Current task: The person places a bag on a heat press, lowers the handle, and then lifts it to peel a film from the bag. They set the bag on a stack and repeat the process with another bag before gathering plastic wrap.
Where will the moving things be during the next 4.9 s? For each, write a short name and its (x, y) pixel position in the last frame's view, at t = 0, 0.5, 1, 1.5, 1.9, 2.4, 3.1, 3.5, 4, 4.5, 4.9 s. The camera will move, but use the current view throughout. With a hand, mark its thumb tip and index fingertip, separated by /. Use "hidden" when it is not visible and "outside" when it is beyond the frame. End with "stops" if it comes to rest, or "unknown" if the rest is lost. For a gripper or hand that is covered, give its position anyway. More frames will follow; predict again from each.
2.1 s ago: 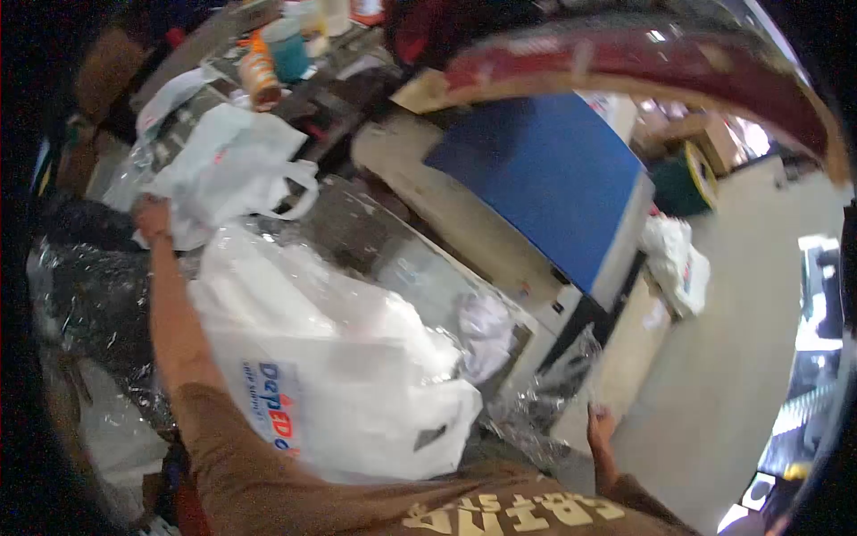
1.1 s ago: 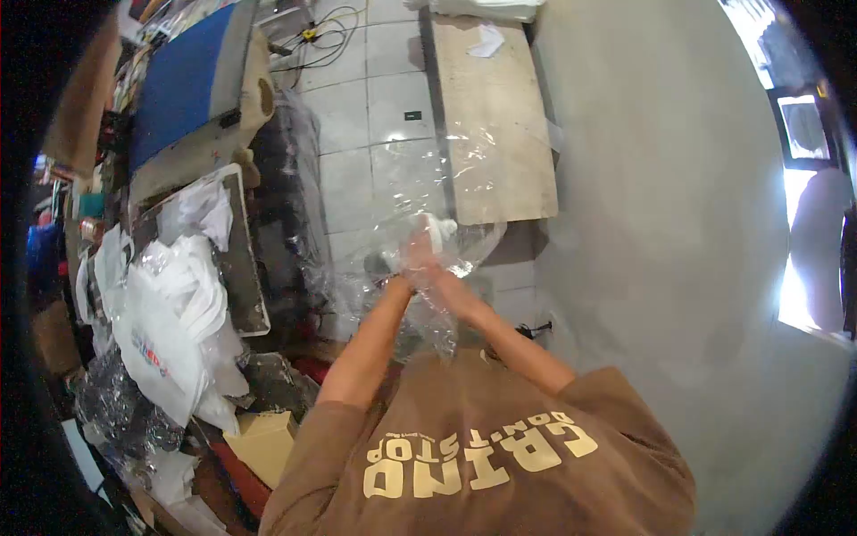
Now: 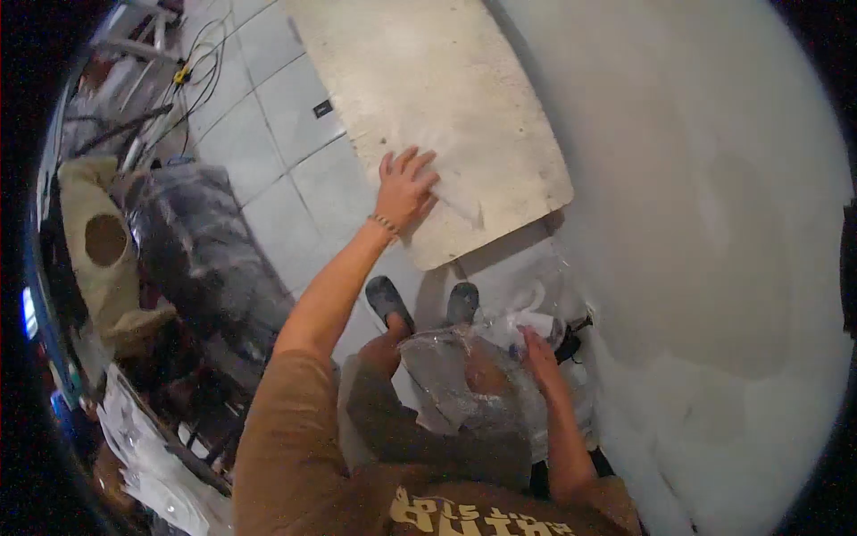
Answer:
clear plastic bag: (482, 368) (404, 358) (329, 309) (354, 275) (366, 274) (364, 276) (347, 255) (346, 254) (345, 246) (346, 276) (293, 267)
bunch of translucent film sheets: (533, 322) (438, 320) hidden hidden hidden hidden hidden hidden hidden hidden hidden
translucent film sheet: (449, 188) (352, 384) hidden hidden hidden hidden hidden hidden hidden hidden hidden
translucent film sheets: hidden hidden hidden (261, 185) (330, 190) (340, 190) (347, 237) hidden hidden hidden hidden
left hand: (437, 197)/(440, 163) (354, 362)/(349, 349) (313, 314)/(318, 294) (271, 172)/(243, 160) (348, 208)/(324, 185) (356, 205)/(342, 200) (356, 240)/(353, 237) (340, 274)/(344, 268) (306, 216)/(283, 240) (327, 226)/(322, 223) (232, 267)/(226, 261)
right hand: (528, 327)/(520, 327) (377, 312)/(384, 316) (335, 302)/(357, 301) (361, 238)/(382, 211) (351, 228)/(369, 201) (349, 218)/(351, 209) (310, 199)/(309, 200) (375, 233)/(382, 224) (355, 219)/(344, 185) (340, 252)/(334, 232) (358, 243)/(361, 246)

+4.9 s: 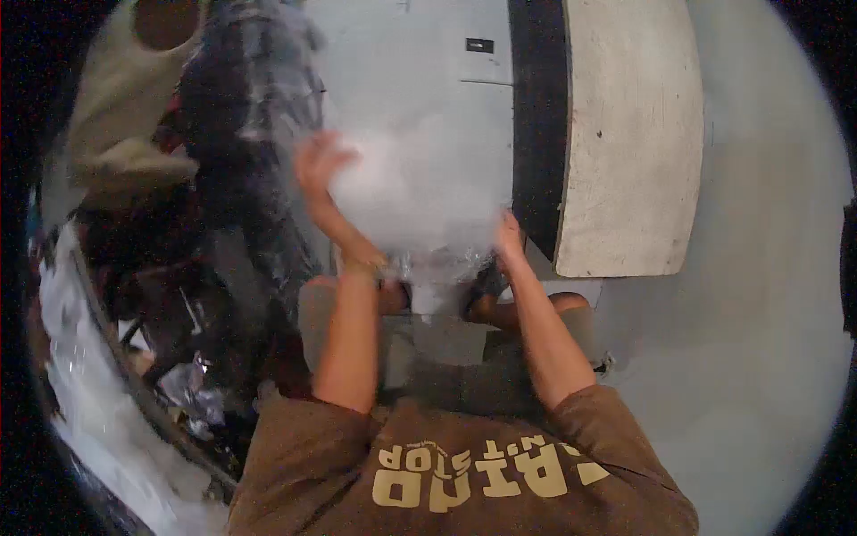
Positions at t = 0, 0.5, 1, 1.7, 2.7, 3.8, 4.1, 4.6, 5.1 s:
clear plastic bag: (422, 201) (464, 347) (389, 313) (395, 322) (305, 418) (275, 406) (286, 383) stops
translucent film sheet: hidden (207, 318) (231, 248) (401, 336) hidden hidden hidden hidden hidden
frosted film sheets: hidden hidden hidden hidden hidden hidden hidden (376, 374) (370, 342)
left hand: (373, 162)/(368, 149) (475, 284)/(461, 261) (246, 252)/(225, 252) (433, 319)/(427, 303) (335, 439)/(333, 426) (282, 393)/(288, 380) (333, 408)/(336, 402) (387, 378)/(386, 377) (383, 344)/(377, 350)
right hand: (486, 209)/(480, 211) (492, 334)/(474, 330) (428, 309)/(450, 301) (428, 392)/(413, 366) (328, 426)/(322, 401) (384, 338)/(396, 307) (481, 308)/(488, 292) (407, 271)/(415, 226) (381, 308)/(363, 281)

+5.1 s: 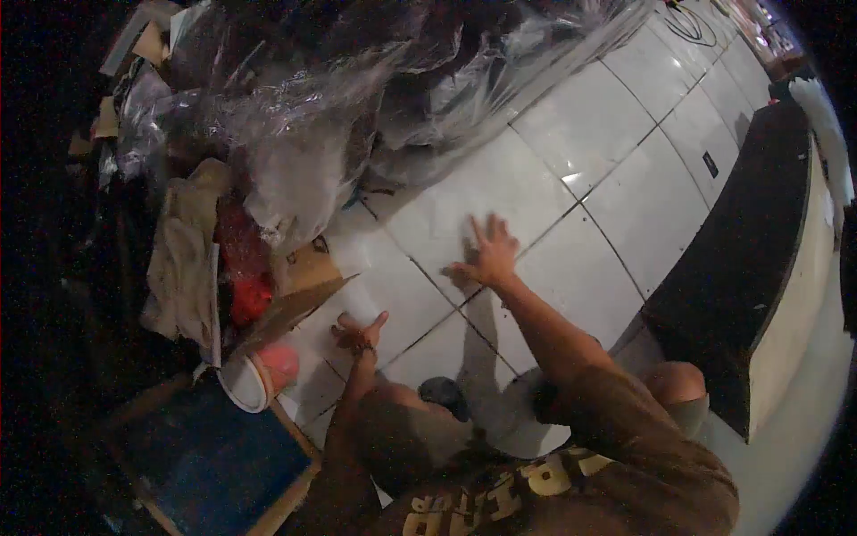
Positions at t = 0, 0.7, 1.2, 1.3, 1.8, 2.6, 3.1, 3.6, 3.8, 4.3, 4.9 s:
clear plastic bag: (305, 161) (305, 161) (305, 161) (305, 161) (274, 99) (304, 84) hidden hidden hidden hidden hidden
frosted film sheets: (364, 295) (378, 255) (402, 243) (347, 218) (294, 158) (298, 175) hidden hidden hidden hidden hidden
left hand: (378, 312)/(358, 312) (390, 294)/(391, 282) (346, 273)/(330, 237) (277, 255)/(253, 211) (266, 124)/(270, 104) (289, 64)/(297, 61) outside unknown
right hand: (453, 265)/(473, 215) (390, 295)/(390, 275) (473, 300)/(462, 285) (565, 93)/(536, 119) outside (549, 56)/(506, 84) (809, 363)/(797, 363) unknown

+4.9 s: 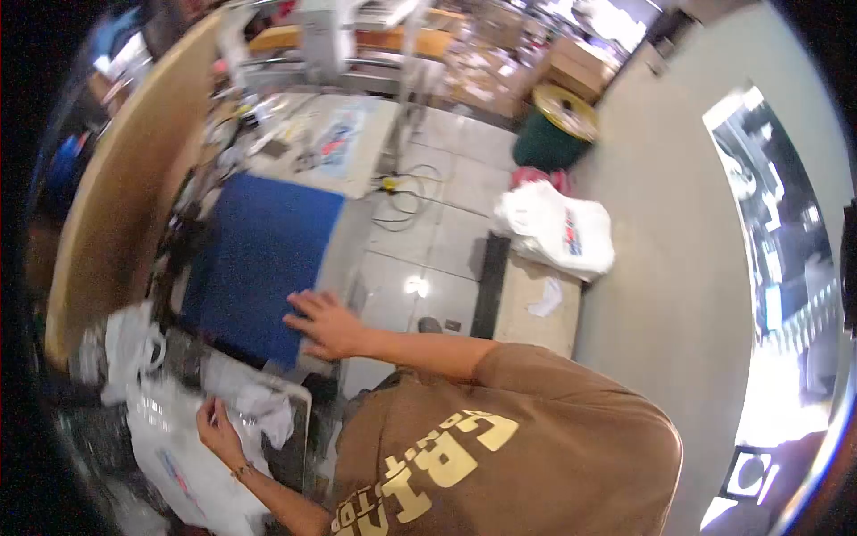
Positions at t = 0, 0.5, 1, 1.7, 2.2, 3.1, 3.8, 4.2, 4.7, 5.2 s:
crumpled white cloth: (265, 409) (265, 409) (265, 409) (265, 409) (265, 409) (255, 410) (170, 368) stops
small transfer film piece: hidden hidden hidden hidden hidden hidden (263, 379) (286, 387) (291, 417) (354, 472)
left hand: (218, 397)/(213, 394) (351, 303)/(346, 302) (419, 284)/(415, 282) (433, 241)/(424, 248) (333, 294)/(333, 306) (251, 409)/(242, 406) (267, 369)/(251, 360) (284, 397)/(280, 397) (295, 434)/(289, 432) (344, 480)/(348, 481)
right hand: (309, 347)/(290, 314) (451, 223)/(452, 221) (558, 254)/(549, 267) (536, 253)/(529, 260) (439, 187)/(445, 193) (276, 221)/(295, 190) stops

